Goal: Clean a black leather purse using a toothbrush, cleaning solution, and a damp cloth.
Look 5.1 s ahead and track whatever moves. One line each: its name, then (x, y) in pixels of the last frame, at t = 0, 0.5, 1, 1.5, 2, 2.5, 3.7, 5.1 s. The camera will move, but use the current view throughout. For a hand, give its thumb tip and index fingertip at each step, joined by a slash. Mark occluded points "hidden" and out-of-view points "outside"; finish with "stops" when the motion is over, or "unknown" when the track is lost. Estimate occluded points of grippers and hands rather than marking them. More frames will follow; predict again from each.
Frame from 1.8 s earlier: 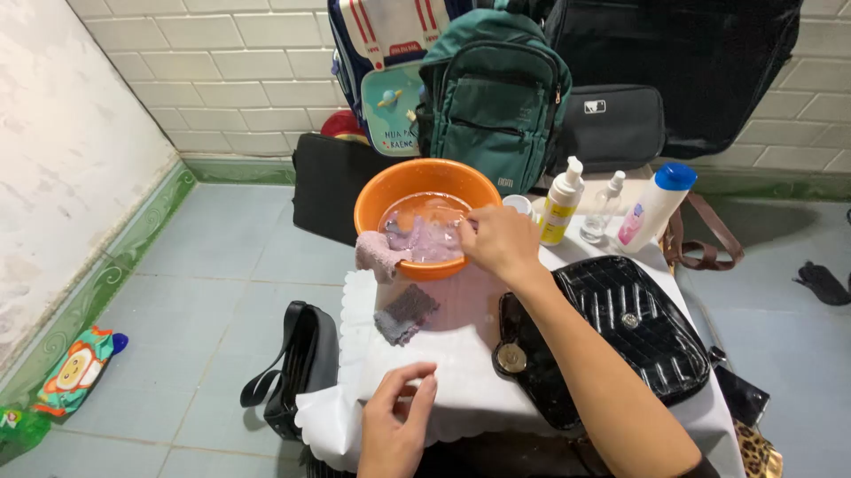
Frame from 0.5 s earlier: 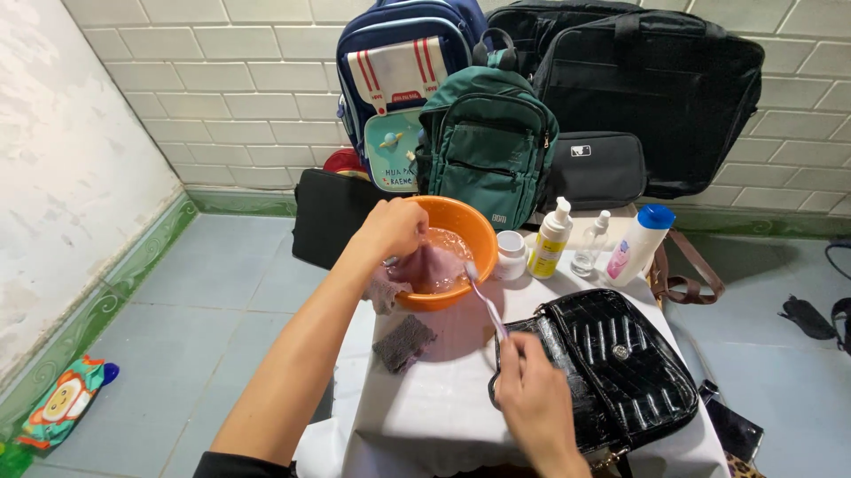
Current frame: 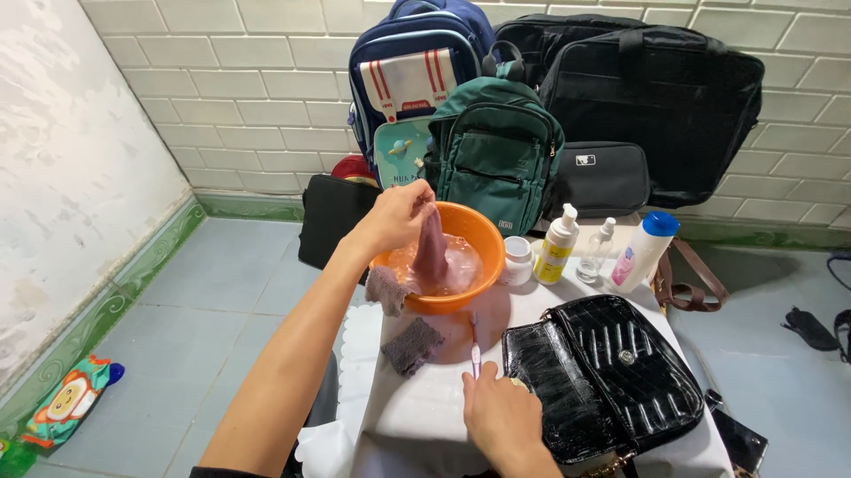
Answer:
purple cloth with grey backing: (429, 247) (436, 250) (436, 239) (424, 217) (419, 216) (433, 209) (433, 220) (420, 232)
left hand: (427, 209)/(426, 207) (450, 209)/(451, 207) (419, 207)/(412, 209) (437, 214)/(427, 198) (405, 210)/(410, 195) (442, 219)/(443, 227) (436, 226)/(425, 238) (425, 239)/(417, 255)
right hand: (468, 378)/(490, 387) (445, 223)/(433, 219) (460, 217)/(463, 225) (446, 204)/(424, 217) (435, 233)/(434, 217) (444, 200)/(437, 188) (437, 210)/(438, 214) (428, 214)/(421, 208)

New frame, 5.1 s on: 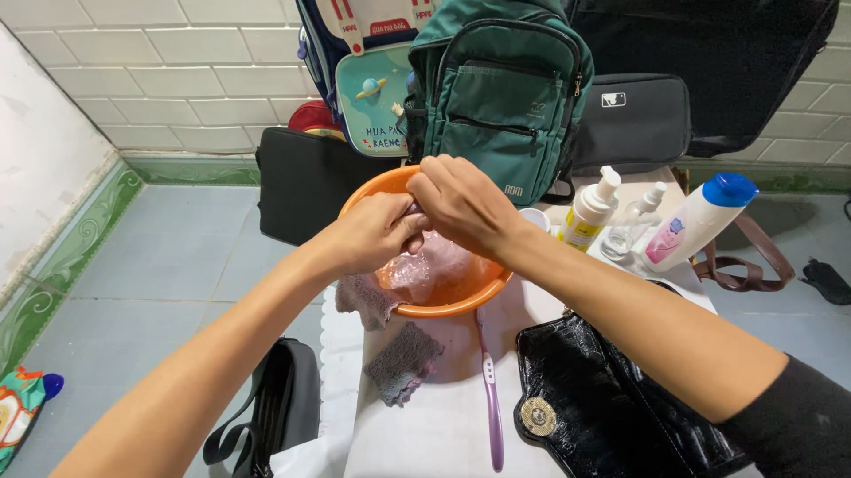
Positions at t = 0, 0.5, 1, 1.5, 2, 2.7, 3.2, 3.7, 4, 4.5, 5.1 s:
purple cloth with grey backing: (415, 210) (423, 217) (430, 223) outside outside outside outside outside outside outside (572, 346)
left hand: (423, 221)/(413, 243) (401, 194)/(405, 196) (421, 235)/(415, 229) outside outside outside outside outside outside outside (533, 458)/(526, 439)
right hand: (426, 188)/(415, 179) (430, 255)/(432, 247) (486, 236)/(474, 225) (619, 474)/(573, 450) outside outside outside outside outside outside (551, 402)/(547, 345)

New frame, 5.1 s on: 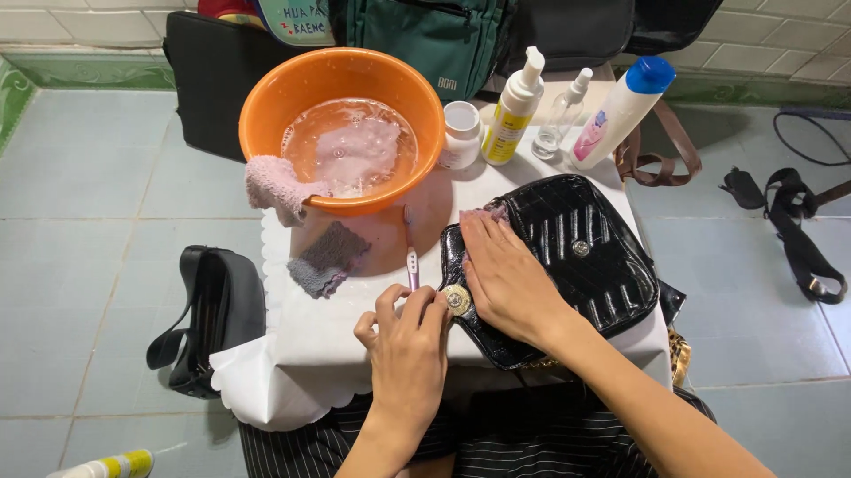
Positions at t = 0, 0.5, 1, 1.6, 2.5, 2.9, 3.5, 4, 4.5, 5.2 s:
purple cloth with grey backing: (487, 216) (457, 250) (497, 311) (616, 363) (520, 284) (525, 345) (445, 396) (550, 405) (537, 418) (558, 429)
left hand: (450, 313)/(445, 299) (447, 314)/(441, 306) (446, 314)/(441, 309) (460, 306)/(459, 290) (459, 297)/(464, 269) (467, 298)/(471, 285) (460, 300)/(476, 284) (531, 406)/(530, 403) (528, 422)/(534, 392) (551, 426)/(550, 414)
right hand: (467, 267)/(465, 218) (450, 305)/(430, 269) (502, 376)/(475, 336) (630, 316)/(596, 319) (528, 314)/(521, 310) (531, 374)/(519, 375) (477, 390)/(462, 387) (587, 359)/(539, 354) (575, 391)/(565, 374) (605, 414)/(584, 383)

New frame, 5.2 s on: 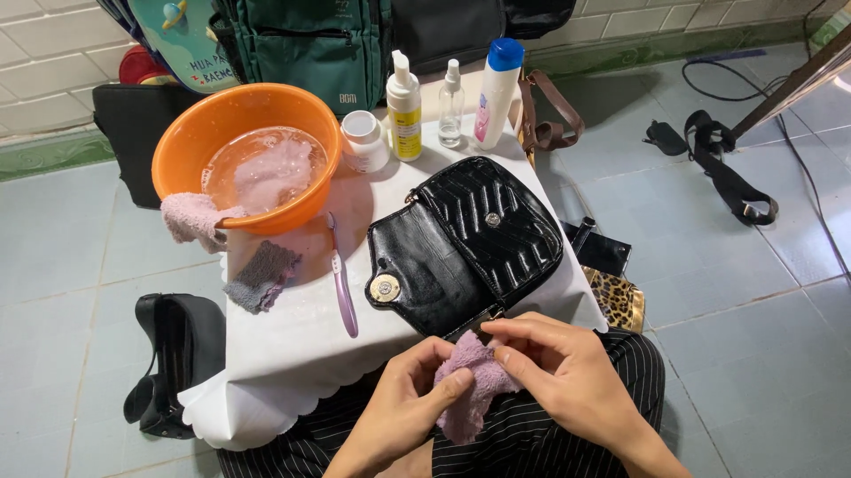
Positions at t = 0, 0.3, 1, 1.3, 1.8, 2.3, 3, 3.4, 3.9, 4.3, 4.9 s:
purple cloth with grey backing: (469, 382) (473, 387) (517, 417) (526, 380) (499, 157) (481, 178) (455, 207) (498, 275) (484, 167) (504, 224) (508, 336)
left hand: (466, 381)/(468, 372) (477, 379)/(467, 371) (467, 415)/(481, 405) (502, 395)/(502, 394) (426, 208)/(424, 208) (420, 205)/(430, 206) (423, 205)/(436, 214) (428, 200)/(433, 208) (437, 201)/(429, 212) (436, 204)/(431, 214) (433, 196)/(430, 215)
right hand: (501, 358)/(483, 336) (505, 373)/(496, 327) (574, 419)/(535, 408) (529, 385)/(502, 361) (494, 167)/(497, 154) (446, 189)/(430, 185) (455, 222)/(448, 236) (506, 294)/(501, 308) (501, 170)/(486, 180) (520, 213)/(507, 223) (531, 320)/(514, 327)

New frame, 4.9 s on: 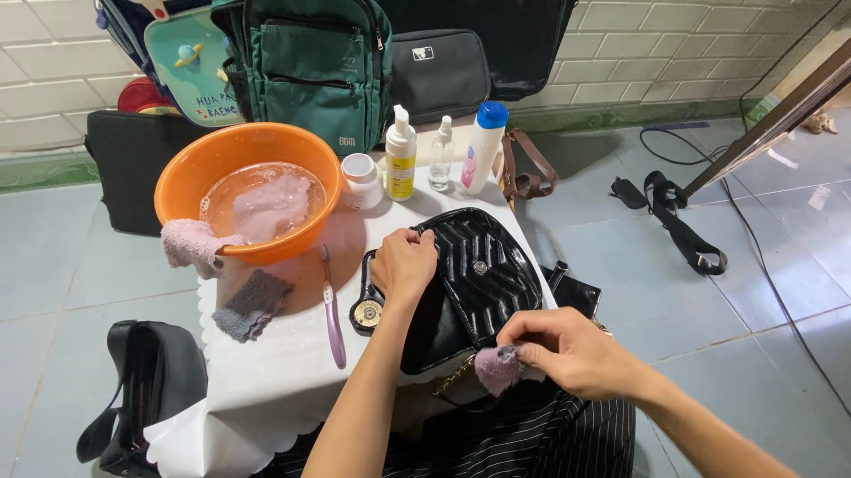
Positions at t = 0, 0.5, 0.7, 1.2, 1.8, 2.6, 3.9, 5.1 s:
purple and white toothbrush: (330, 304) (330, 304) (330, 304) (330, 304) (330, 304) (330, 304) (330, 304) (385, 321)
purple cloth with grey backing: (500, 368) (468, 377) (443, 406) (341, 468) (329, 440) (250, 248) (249, 255) (249, 255)
white plastic jar: (360, 181) (360, 181) (360, 181) (360, 181) (360, 181) (360, 181) (366, 189) (309, 458)
left hand: (426, 233)/(422, 251) (454, 391)/(455, 343) (427, 465)/(422, 395) (288, 431)/(321, 438) outside/(317, 434) (240, 268)/(219, 251) (265, 430)/(280, 434) outside/(294, 419)
right hand: (520, 354)/(505, 360) (499, 371)/(479, 344) (473, 385)/(464, 369) outside/(361, 437) (346, 469)/(340, 408) (264, 222)/(258, 211) (354, 202)/(374, 159) (392, 355)/(396, 359)

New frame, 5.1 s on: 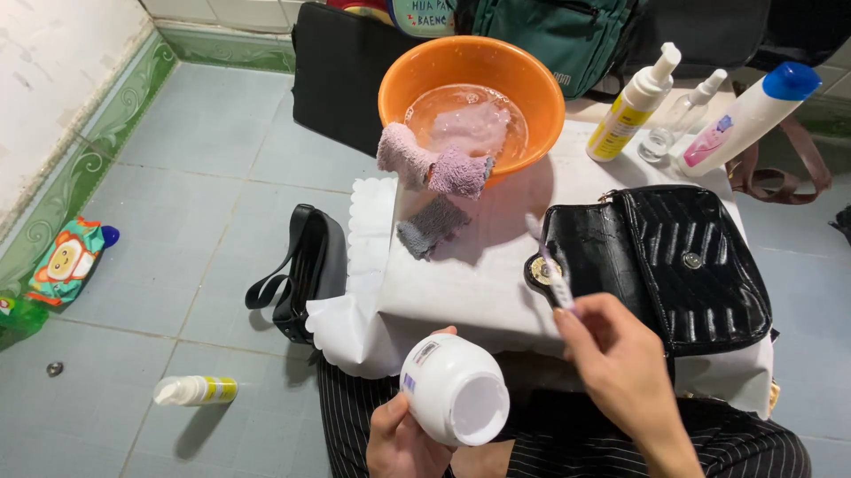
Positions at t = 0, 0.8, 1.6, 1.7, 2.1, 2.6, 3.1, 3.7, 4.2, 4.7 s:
purple and white toothbrush: (558, 285) hidden hidden hidden outside (690, 445) (657, 358) (642, 323) (644, 361) (738, 368)
white plastic jar: (453, 388) (479, 420) (493, 423) (493, 425) (480, 417) (460, 381) (449, 370) (434, 369) stops
left hand: (402, 401)/(443, 347) (416, 408)/(486, 367) (435, 426)/(500, 360) (435, 423)/(499, 360) (419, 418)/(468, 364) (403, 385)/(441, 340) (396, 376)/(432, 335) (385, 373)/(422, 329) (382, 370)/(423, 328) (386, 369)/(445, 335)

